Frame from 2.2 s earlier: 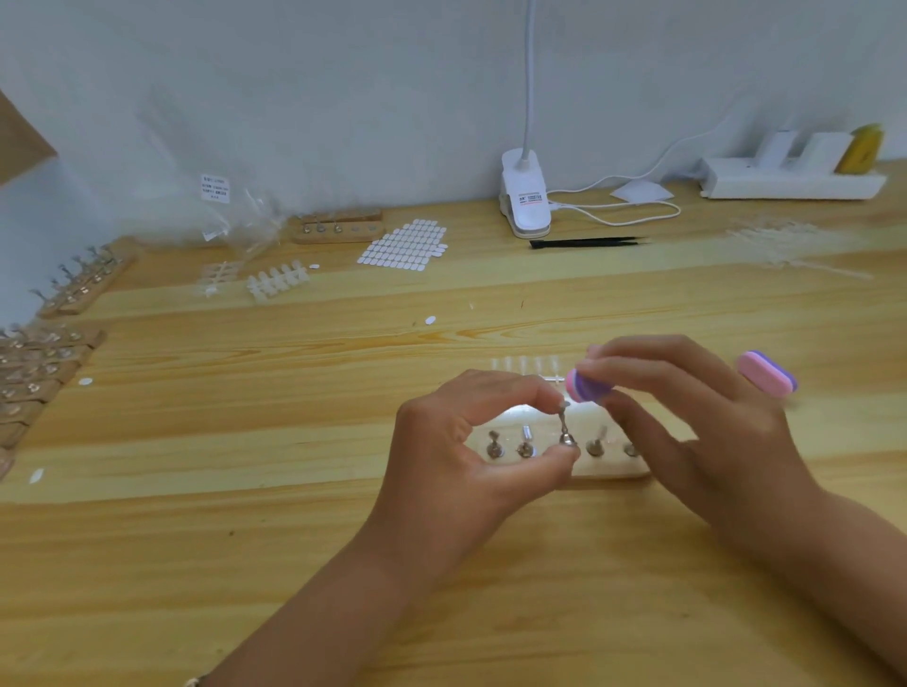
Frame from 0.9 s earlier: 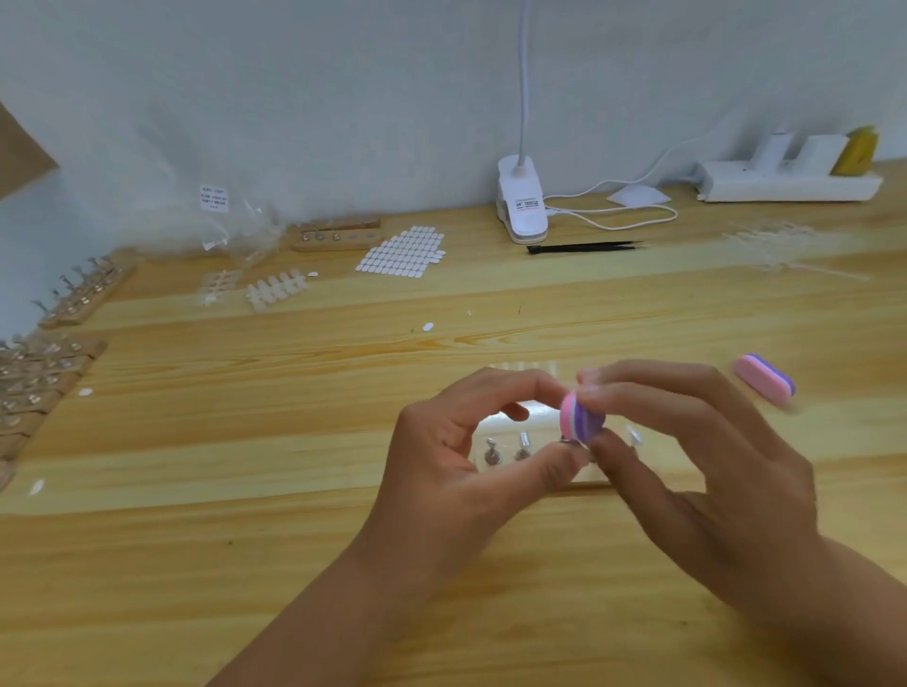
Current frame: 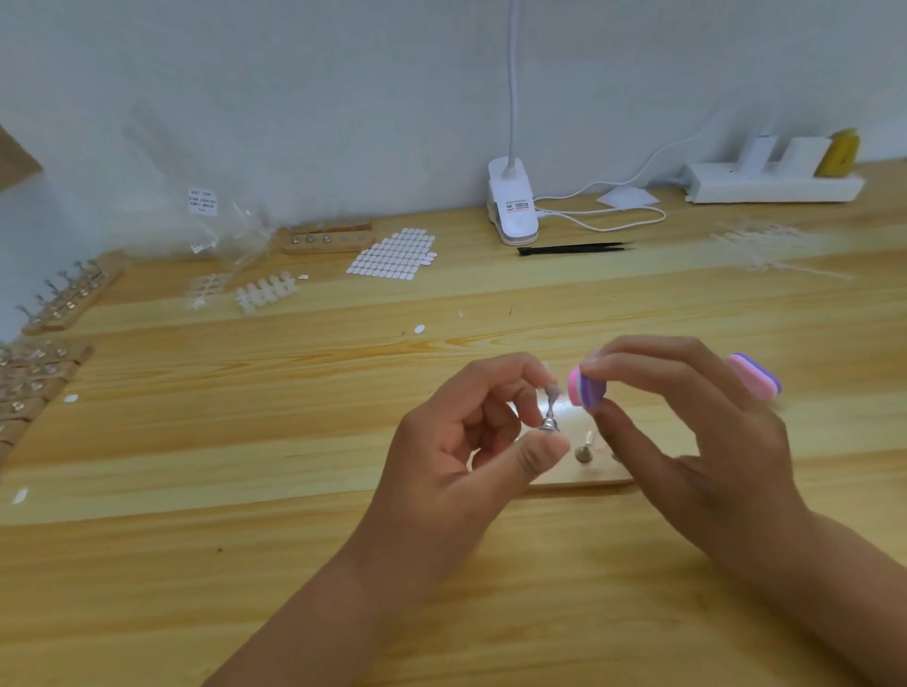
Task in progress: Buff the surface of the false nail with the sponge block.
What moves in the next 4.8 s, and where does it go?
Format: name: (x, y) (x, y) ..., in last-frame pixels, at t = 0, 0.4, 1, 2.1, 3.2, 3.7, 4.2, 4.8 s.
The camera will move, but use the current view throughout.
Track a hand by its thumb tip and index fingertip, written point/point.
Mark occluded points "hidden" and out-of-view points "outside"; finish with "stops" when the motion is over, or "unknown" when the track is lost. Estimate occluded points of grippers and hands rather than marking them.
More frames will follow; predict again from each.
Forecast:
pink and purple sponge buffer block: (585, 387) (583, 405) (601, 371) (593, 395) (567, 407) (547, 456) (582, 400) (595, 373)
metal stand with false nail: (550, 411) (558, 425) (552, 440) (552, 414) (535, 412) (544, 419) stops
left hand: (573, 439)/(565, 390) (573, 441)/(578, 395) (536, 437)/(566, 454) (543, 425)/(552, 446) (521, 406)/(538, 458) (536, 420)/(555, 472) (534, 417)/(544, 470) (536, 412)/(546, 463)
right hand: (600, 393)/(597, 361) (599, 399)/(598, 363) (615, 372)/(610, 342) (609, 392)/(601, 364) (599, 401)/(562, 381) (575, 433)/(555, 408) (608, 389)/(586, 368) (619, 376)/(598, 356)

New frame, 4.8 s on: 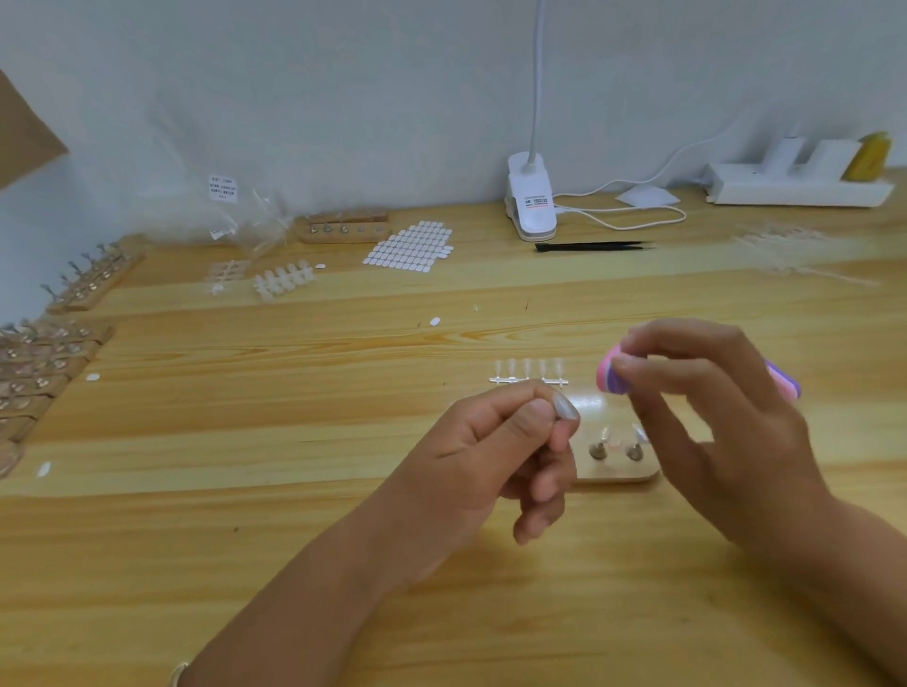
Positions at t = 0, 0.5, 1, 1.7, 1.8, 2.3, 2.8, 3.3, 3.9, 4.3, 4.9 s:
pink and purple sponge buffer block: (615, 370) (594, 380) (581, 391) (581, 379) (555, 412) (594, 378) (587, 386) (574, 420) (592, 397) (606, 366) (641, 416)
metal stand with false nail: (564, 407) (564, 408) (561, 417) (560, 405) (557, 401) (542, 382) (555, 400) (555, 401) (559, 404) (572, 421) (561, 440)
left hand: (557, 405)/(565, 455) (559, 414)/(569, 428) (548, 416)/(571, 416) (549, 404)/(560, 391) (552, 401)/(559, 389) (536, 383)/(545, 392) (551, 400)/(556, 419) (546, 403)/(570, 437) (555, 409)/(576, 448) (579, 418)/(586, 426) (569, 441)/(570, 444)
right hand: (638, 373)/(620, 352) (626, 384)/(591, 354) (630, 388)/(585, 358) (615, 379)/(581, 351) (600, 396)/(561, 372) (616, 378)/(590, 355) (612, 386)/(582, 368) (614, 405)/(577, 387) (616, 390)/(577, 375) (628, 363)/(609, 331) (605, 437)/(618, 427)

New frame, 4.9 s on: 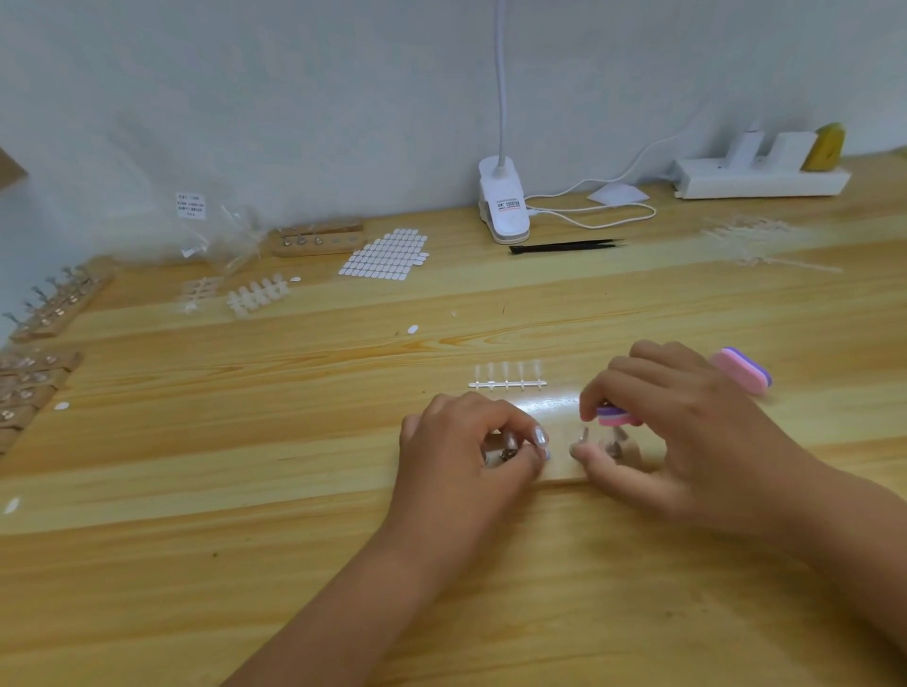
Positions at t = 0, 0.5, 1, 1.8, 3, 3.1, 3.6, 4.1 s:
pink and purple sponge buffer block: (616, 414) (644, 413) (592, 395) (542, 435) (568, 404) (583, 381) stops
metal stand with false nail: (581, 445) (571, 460) (555, 440) hidden (539, 421) (540, 415) (540, 406) (524, 379)
left hand: (548, 443)/(549, 446) (577, 475)/(584, 412) (583, 469)/(560, 404) (573, 463)/(557, 398) (574, 457)/(562, 398) (572, 457)/(558, 399) (563, 445)/(556, 391) (515, 405)/(533, 364)
right hand: (582, 437)/(596, 426) (586, 454)/(577, 445) (594, 406)/(551, 370) (588, 422)/(546, 394) (587, 399)/(583, 370) (593, 392)/(592, 363) (595, 389)/(591, 355) (600, 389)/(597, 353)

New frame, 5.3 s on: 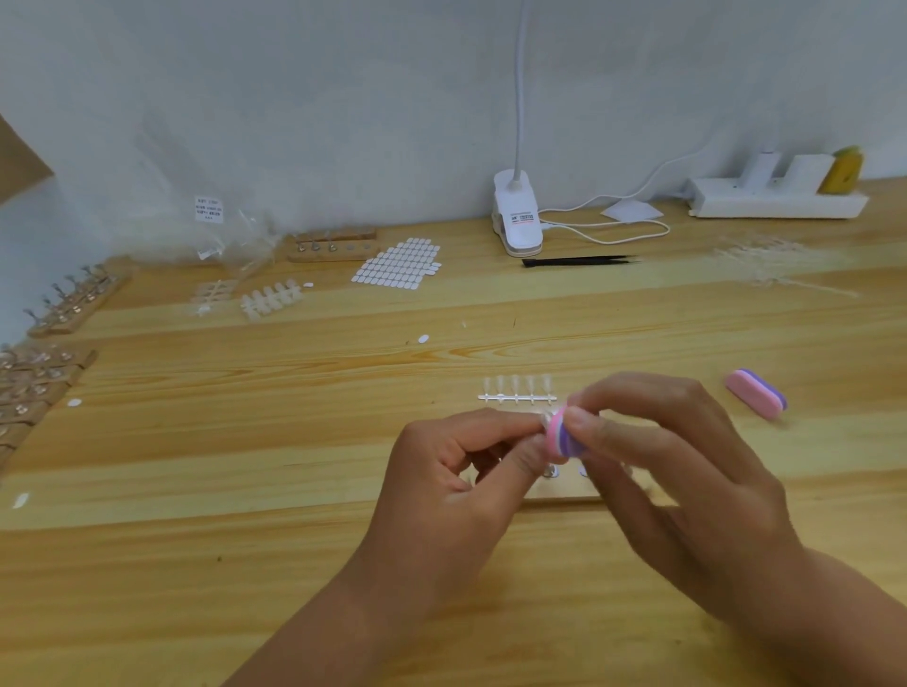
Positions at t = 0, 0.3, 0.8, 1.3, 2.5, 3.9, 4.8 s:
pink and purple sponge buffer block: (565, 433) (557, 445) (583, 405) (557, 432) (552, 471) (579, 424) (579, 425)
left hand: (559, 437)/(575, 442) (569, 439)/(581, 434) (549, 440)/(571, 446) (549, 433)/(573, 453) (544, 438)/(564, 488) (532, 437)/(539, 491) (534, 439)/(541, 496)
right hand: (589, 425)/(571, 402) (595, 431)/(560, 410) (614, 402)/(578, 385) (594, 420)/(559, 398) (573, 449)/(555, 419) (611, 418)/(581, 399) (614, 418)/(582, 395)

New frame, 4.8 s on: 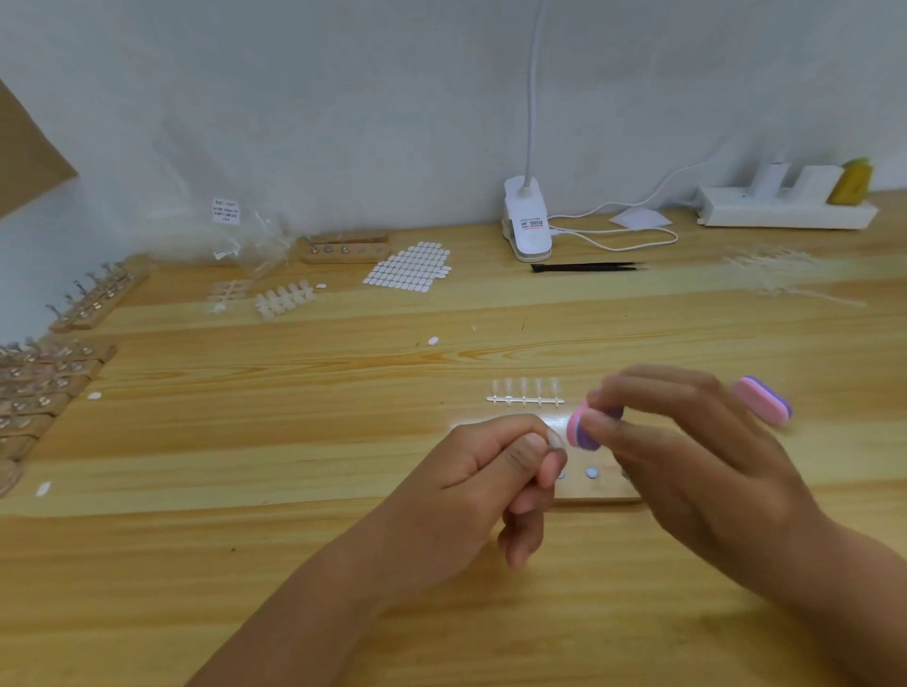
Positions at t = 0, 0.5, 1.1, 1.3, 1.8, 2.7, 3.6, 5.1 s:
pink and purple sponge buffer block: (587, 426) (554, 470) (570, 442) (542, 489) (585, 435) (574, 419) (556, 441) (530, 466)
left hand: (543, 439)/(549, 494) (544, 438)/(545, 493) (542, 435)/(547, 488) (545, 439)/(546, 492) (550, 442)/(552, 496) (559, 440)/(572, 453) (552, 443)/(563, 429) (559, 440)/(563, 416)
right hand: (620, 421)/(590, 397) (592, 448)/(555, 426) (610, 430)/(575, 408) (581, 460)/(542, 439) (618, 426)/(582, 400) (613, 417)/(571, 390) (591, 438)/(547, 418) (572, 453)/(528, 443)

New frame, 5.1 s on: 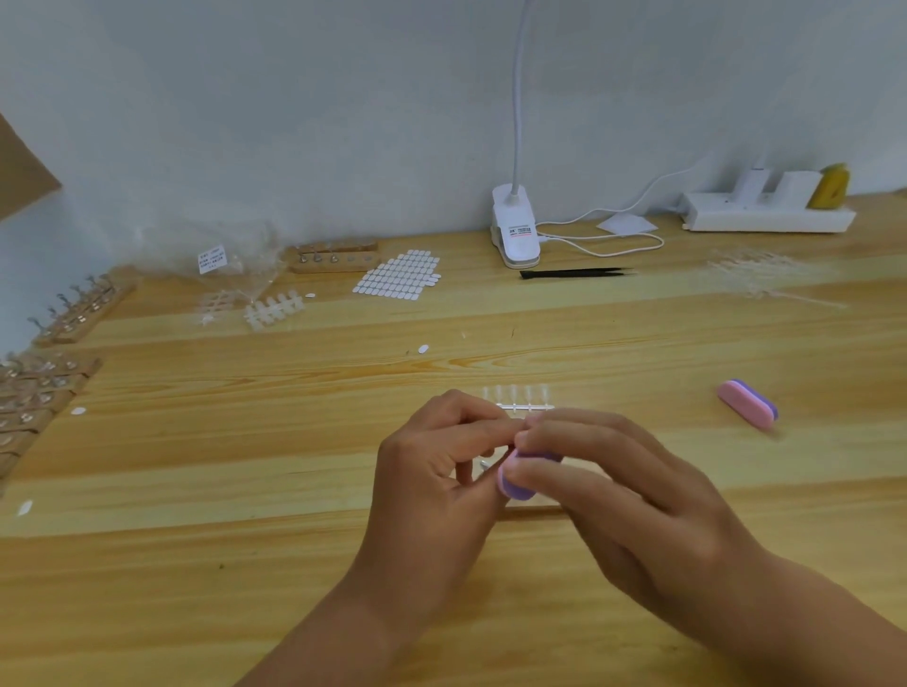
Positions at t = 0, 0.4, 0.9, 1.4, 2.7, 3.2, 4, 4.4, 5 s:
pink and purple sponge buffer block: (520, 475) (549, 443) (579, 411) (559, 428) (570, 428) (553, 471) (640, 448) (649, 452) (690, 441)
metal stand with false nail: hidden hidden (539, 435) (537, 437) (538, 433) (546, 437) (574, 456) (583, 470) (584, 473)
left hand: (548, 448)/(551, 424) (538, 442)/(548, 419) (535, 441)/(545, 426) (538, 444)/(547, 429) (530, 433)/(549, 474) (542, 438)/(556, 495) (563, 455)/(599, 495) (523, 428)/(503, 377) (550, 502)/(528, 418)
right hand: (561, 461)/(517, 451) (589, 438)/(545, 424) (603, 411)/(577, 386) (595, 423)/(561, 402) (601, 426)/(571, 404) (585, 451)/(554, 430) (584, 462)/(567, 456) (584, 479)/(588, 464) (631, 487)/(615, 453)

